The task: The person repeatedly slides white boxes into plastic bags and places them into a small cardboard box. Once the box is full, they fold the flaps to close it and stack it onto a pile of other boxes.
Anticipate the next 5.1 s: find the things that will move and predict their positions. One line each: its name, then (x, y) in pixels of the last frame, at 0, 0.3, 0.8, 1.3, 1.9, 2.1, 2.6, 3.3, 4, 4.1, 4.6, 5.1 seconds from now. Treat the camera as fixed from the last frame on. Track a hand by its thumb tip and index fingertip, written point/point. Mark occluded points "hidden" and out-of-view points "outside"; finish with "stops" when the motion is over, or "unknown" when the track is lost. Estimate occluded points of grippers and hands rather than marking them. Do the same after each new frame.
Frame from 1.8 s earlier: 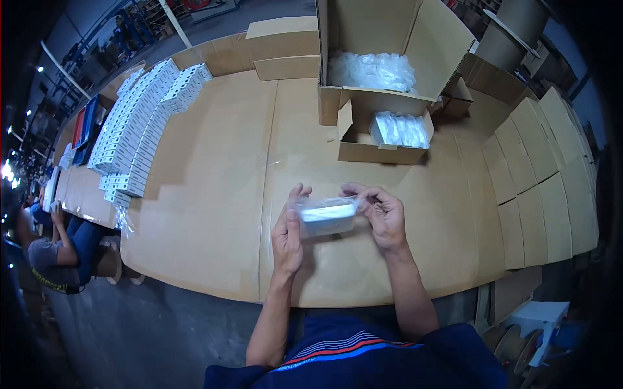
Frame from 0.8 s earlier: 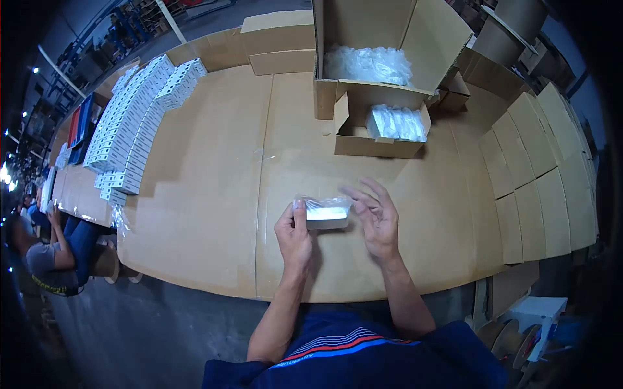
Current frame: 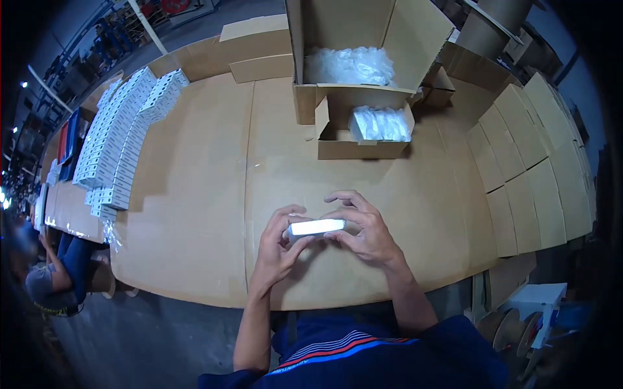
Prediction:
white product box: (317, 229) (322, 207) (356, 114) (352, 122) stops
clear plastic bag: (317, 230) (322, 209) (356, 112) (351, 120) stops
white product box: hidden hidden hidden hidden hidden hidden (151, 117) (254, 120) (409, 35) (408, 37) (406, 49) (379, 122)
clear plastic bag: hidden hidden hidden hidden hidden hidden hidden hidden hidden hidden (377, 51) (343, 166)
left hand: (312, 236)/(309, 223) (321, 217)/(319, 195) (328, 170)/(322, 137) (324, 170)/(320, 136) (158, 127)/(152, 113) (152, 120)/(146, 103) (145, 124)/(144, 114) (250, 152)/(238, 133) (354, 109)/(365, 107) (348, 106)/(356, 104) (379, 65)/(375, 37) (314, 159)/(297, 139)
right hand: (331, 237)/(323, 218) (347, 217)/(341, 204) (360, 131)/(365, 119) (357, 132)/(361, 131) (219, 126)/(211, 112) (176, 116)/(165, 104) (167, 107)/(152, 93) (257, 125)/(249, 123) (415, 50)/(399, 34) (415, 50)/(400, 37) (383, 57)/(395, 56) (368, 141)/(371, 141)

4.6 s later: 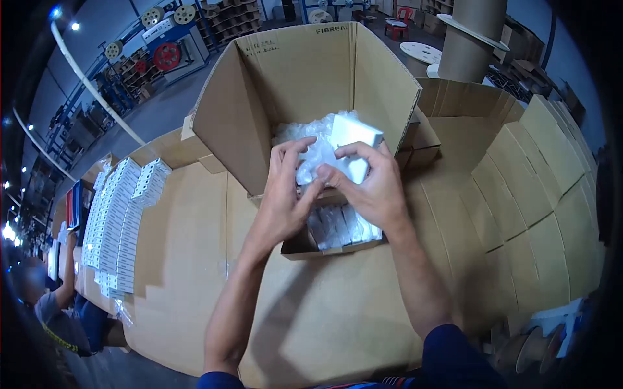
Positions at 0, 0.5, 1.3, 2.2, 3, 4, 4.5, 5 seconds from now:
white product box: (354, 146) (325, 253) (295, 325) (297, 321) (300, 322) (323, 318) (302, 344) (255, 347)
clear plastic bag: (316, 160) (290, 302) (258, 333) (265, 339) (275, 340) (286, 325) (292, 337) (292, 342)
left hand: (321, 179)/(313, 139) (259, 301)/(244, 278) (221, 330)/(233, 327) (264, 340)/(246, 331) (266, 333)/(257, 329) (284, 345)/(269, 316) (298, 349)/(282, 331) (297, 346)/(279, 328)
right hand: (321, 173)/(342, 157) (313, 277)/(320, 271) (283, 340)/(294, 339) (288, 340)/(291, 335) (291, 338)/(294, 334) (314, 334)/(314, 331) (317, 349)/(316, 344) (276, 347)/(257, 349)

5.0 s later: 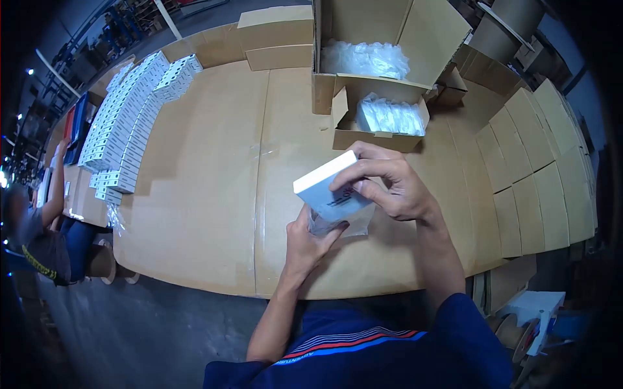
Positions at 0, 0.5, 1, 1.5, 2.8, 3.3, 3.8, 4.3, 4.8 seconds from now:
white product box: (334, 188) (334, 185) (326, 187) (329, 204) (331, 214) (337, 211) (377, 133) (368, 107) (366, 112)
clear plastic bag: (341, 220) (342, 216) (332, 212) (328, 200) (329, 211) (337, 213) (377, 132) (367, 105) (366, 111)
left hand: (346, 225)/(328, 202) (331, 216)/(325, 197) (303, 204)/(311, 189) (297, 205)/(301, 180) (302, 197)/(303, 183) (331, 213)/(328, 202) (340, 174)/(333, 140) (346, 162)/(343, 127) (247, 147)/(239, 115)
right hand: (358, 189)/(339, 187) (364, 179)/(337, 172) (356, 195)/(355, 188) (357, 195)/(356, 191) (340, 220)/(338, 203) (353, 216)/(352, 198) (394, 147)/(400, 138) (367, 121)/(372, 115) (371, 127)/(375, 108)

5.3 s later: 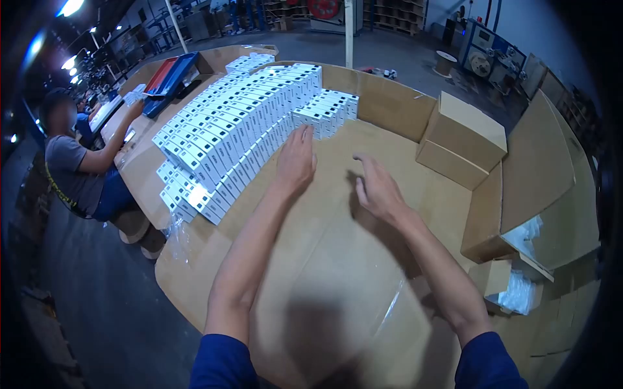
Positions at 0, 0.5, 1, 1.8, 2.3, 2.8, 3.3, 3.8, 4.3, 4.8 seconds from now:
white product box: hidden (306, 120) (306, 128) (431, 252) (572, 238) (577, 219) (568, 222) (556, 209) (568, 254) (515, 324)
clear plastic bag: hidden hidden hidden hidden hidden hidden (537, 207) (549, 208) (549, 284) (479, 356)
left hand: (311, 153)/(309, 128) (300, 142)/(302, 127) (299, 133)/(304, 121) (408, 279)/(416, 272) (548, 253)/(549, 247) (511, 225)/(526, 211) (531, 208)/(529, 197) (558, 209)/(544, 203) (555, 269)/(549, 264) (473, 355)/(474, 342)
right hand: (363, 181)/(358, 158) (335, 139)/(332, 112) (334, 137)/(331, 115) (434, 262)/(425, 250) (568, 258)/(565, 250) (575, 228)/(577, 211) (562, 230)/(565, 216) (549, 221)/(549, 210) (570, 267)/(560, 269) (514, 337)/(498, 336)

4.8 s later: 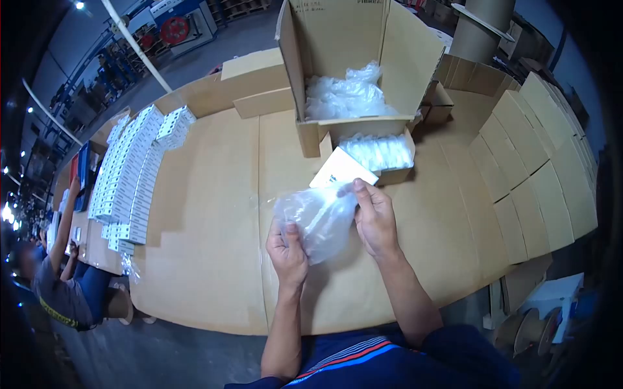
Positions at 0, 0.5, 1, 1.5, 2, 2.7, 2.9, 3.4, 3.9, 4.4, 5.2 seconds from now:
white product box: (343, 175) (350, 223) (353, 235) (369, 222) (378, 194) (306, 225) (311, 229) (316, 234) (325, 250) (326, 243) (324, 248)
clear plastic bag: (314, 222) (313, 246) (325, 259) (327, 235) (322, 248) (321, 249) (319, 253) (320, 255) (321, 251) (323, 241) (325, 243)
left hand: (289, 221)/(299, 212) (281, 248)/(271, 246) (311, 231)/(307, 232) (311, 245)/(299, 227) (330, 260)/(316, 243) (329, 253)/(311, 233) (315, 253)/(308, 235) (292, 247)/(308, 237) (294, 250)/(299, 224) (309, 247)/(298, 227) (302, 238)/(301, 224)
right hand: (349, 187)/(335, 195) (337, 249)/(342, 244) (346, 260)/(348, 254) (358, 243)/(363, 240) (395, 202)/(408, 174) (328, 219)/(312, 214) (331, 217)/(316, 216) (343, 236)/(342, 228) (350, 240)/(350, 227) (337, 245)/(336, 228) (333, 263)/(324, 248)

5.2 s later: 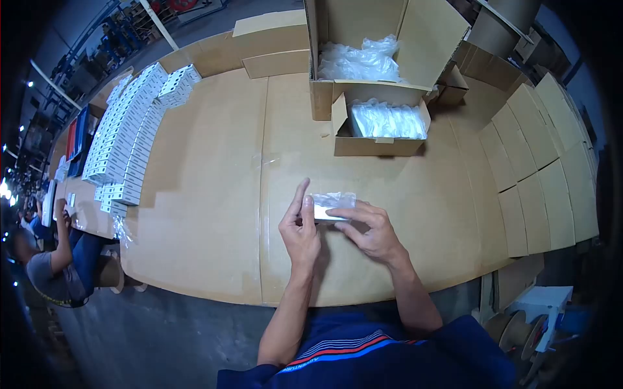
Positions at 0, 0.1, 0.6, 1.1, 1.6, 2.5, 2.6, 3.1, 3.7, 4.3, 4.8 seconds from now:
white product box: (331, 211) (331, 212) (336, 213) (379, 116) (354, 114) stops
clear plastic bag: (332, 206) (331, 208) (335, 214) (377, 115) (353, 113) stops
white product box: hidden hidden hidden hidden hidden hidden hidden (164, 98) (164, 97) (178, 115) (392, 53)
left hand: (308, 199)/(308, 184) (306, 198)/(301, 180) (329, 221)/(328, 204) (351, 170)/(346, 136) (349, 166)/(339, 131) (205, 145)/(198, 130) (190, 130)/(184, 119) (170, 110)/(169, 105) (167, 108)/(165, 96) (179, 137)/(173, 126) (337, 77)/(338, 66)
right hand: (340, 228)/(332, 210) (339, 226)/(331, 206) (349, 222)/(343, 201) (391, 133)/(399, 123) (357, 127)/(360, 119) (269, 130)/(262, 107) (233, 122)/(225, 104) (187, 93)/(175, 77) (184, 93)/(177, 78) (191, 116)/(188, 109) (399, 74)/(385, 70)

